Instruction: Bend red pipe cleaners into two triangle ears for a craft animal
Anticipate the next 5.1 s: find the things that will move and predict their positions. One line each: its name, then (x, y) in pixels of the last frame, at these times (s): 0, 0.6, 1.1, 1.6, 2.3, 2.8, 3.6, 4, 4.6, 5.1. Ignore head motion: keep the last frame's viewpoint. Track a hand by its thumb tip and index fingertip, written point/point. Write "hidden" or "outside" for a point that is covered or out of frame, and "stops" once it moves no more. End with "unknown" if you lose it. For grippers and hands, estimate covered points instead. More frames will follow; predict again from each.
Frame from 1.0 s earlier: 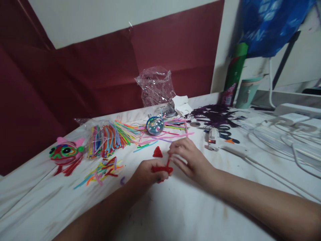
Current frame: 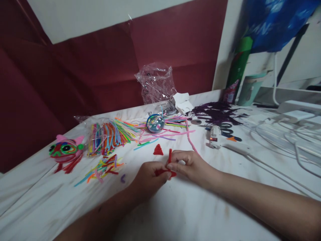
red pipe cleaner triangle with loose end: (166, 171) (167, 170) (162, 168) (157, 164) (160, 167) (157, 159) (164, 167) (162, 168) (171, 170) (171, 172)
left hand: (170, 173)/(170, 181) (166, 174)/(167, 182) (162, 163)/(163, 170) (159, 159)/(159, 166) (162, 161)/(162, 167) (158, 158)/(159, 161) (165, 168)/(158, 162) (166, 169)/(164, 172) (170, 174)/(170, 177) (170, 176)/(167, 179)
right hand: (167, 166)/(171, 174) (169, 164)/(173, 171) (172, 177)/(166, 179) (169, 166)/(165, 171) (169, 164)/(168, 171) (173, 158)/(171, 160) (171, 171)/(167, 175) (170, 168)/(166, 172) (169, 162)/(170, 164) (170, 165)/(170, 168)

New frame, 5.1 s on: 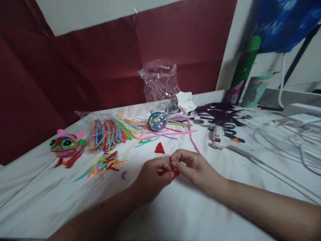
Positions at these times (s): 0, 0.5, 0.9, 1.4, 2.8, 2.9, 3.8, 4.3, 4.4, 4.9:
red pipe cleaner triangle with loose end: (173, 171) (174, 169) (163, 170) (161, 166) (163, 166) stops
left hand: (172, 174)/(169, 178) (173, 173)/(171, 179) (168, 163)/(166, 169) (166, 164)/(166, 169) (163, 156)/(161, 164) (160, 152)/(162, 162) (164, 156)/(161, 164) (166, 162)/(165, 167) (167, 163)/(164, 168) (161, 156)/(158, 165)
right hand: (172, 164)/(173, 166) (174, 162)/(174, 166) (178, 168)/(172, 173) (171, 163)/(172, 170) (166, 170)/(170, 175) (167, 168)/(173, 174) unknown

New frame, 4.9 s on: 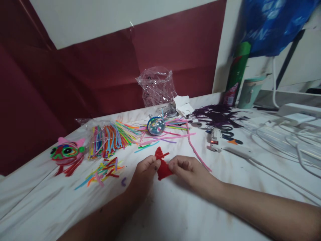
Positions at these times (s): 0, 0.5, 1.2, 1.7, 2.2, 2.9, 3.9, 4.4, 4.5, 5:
red pipe cleaner triangle with loose end: (164, 170) (170, 175) (167, 177) (168, 169) (167, 171) (170, 175) (169, 171) (174, 168) (174, 169) (163, 165)
left hand: (159, 161)/(158, 170) (167, 168)/(166, 171) (166, 166)/(164, 168) (164, 168)/(166, 172) (164, 169)/(162, 171) (168, 169)/(166, 171) (171, 173)/(169, 171) (173, 172)/(172, 175) (172, 171)/(171, 175) (162, 159)/(164, 164)
right hand: (170, 165)/(172, 171) (169, 165)/(171, 172) (169, 162)/(172, 166) (171, 166)/(169, 169) (170, 170)/(167, 173) (170, 165)/(172, 172) (170, 166)/(173, 170) (172, 157)/(175, 160) (172, 157)/(174, 162) (171, 157)/(173, 167)

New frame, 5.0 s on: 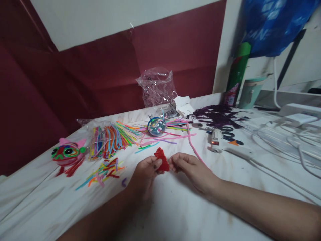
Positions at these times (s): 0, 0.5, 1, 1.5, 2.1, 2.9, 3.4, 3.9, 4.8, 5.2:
red pipe cleaner triangle with loose end: (164, 165) (166, 168) (167, 169) (169, 161) (168, 162) (168, 164) (167, 164) (167, 161) (167, 170) (171, 163)
left hand: (163, 160)/(164, 165) (165, 166)/(163, 172) (164, 162)/(167, 171) (159, 159)/(162, 168) (166, 166)/(164, 174) (166, 166)/(164, 173) (167, 166)/(168, 173) (165, 165)/(164, 167) (158, 159)/(166, 169) (159, 159)/(163, 166)
right hand: (171, 158)/(173, 168) (168, 166)/(173, 175) (168, 164)/(171, 169) (172, 157)/(175, 163) (169, 164)/(175, 172) (171, 158)/(174, 167) (170, 161)/(175, 171) (169, 161)/(172, 168) (170, 160)/(174, 166) (173, 152)/(177, 161)

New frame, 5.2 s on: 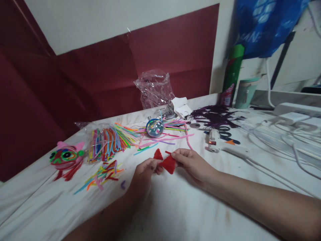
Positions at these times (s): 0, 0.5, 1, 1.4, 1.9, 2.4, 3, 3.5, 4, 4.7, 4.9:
red pipe cleaner triangle with loose end: (169, 164) (169, 166) (169, 160) (163, 159) (175, 153) (172, 151) (172, 155) (169, 157) (163, 177) (161, 168) (162, 169)
left hand: (157, 161)/(162, 167) (162, 165)/(160, 173) (160, 162)/(161, 173) (158, 162)/(158, 166) (150, 156)/(150, 157) (155, 157)/(158, 151) (147, 184)/(152, 180) (146, 170)/(149, 168) (159, 169)/(160, 173) (155, 162)/(155, 168) (157, 164)/(157, 170)
right hand: (171, 153)/(175, 162) (170, 154)/(174, 163) (166, 168)/(162, 171) (167, 159)/(170, 167) (179, 154)/(179, 152) (175, 153)/(174, 147) (177, 157)/(179, 157) (172, 160)/(177, 161) (166, 181)/(168, 180) (166, 177)/(169, 179) (164, 170)/(166, 176)

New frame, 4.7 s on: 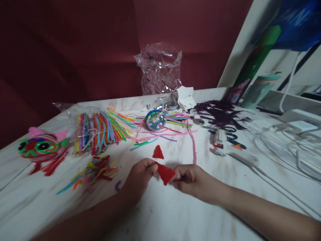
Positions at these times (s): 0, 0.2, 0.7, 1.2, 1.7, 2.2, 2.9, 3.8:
red pipe cleaner triangle with loose end: (166, 174) (166, 176) (171, 179) (171, 172) (168, 175) (168, 176) (170, 175) (166, 174)
left hand: (158, 166)/(157, 173) (160, 169)/(160, 175) (162, 174)/(164, 177) (166, 180)/(161, 183) (166, 178)/(160, 185) (159, 169)/(160, 177) (162, 170)/(160, 181) (162, 168)/(159, 175)
right hand: (172, 186)/(175, 188) (171, 179)/(171, 184) (171, 174)/(175, 181) (177, 178)/(176, 182) (175, 177)/(173, 175) (174, 174)/(174, 174) (172, 182)/(173, 184) (171, 174)/(176, 183)

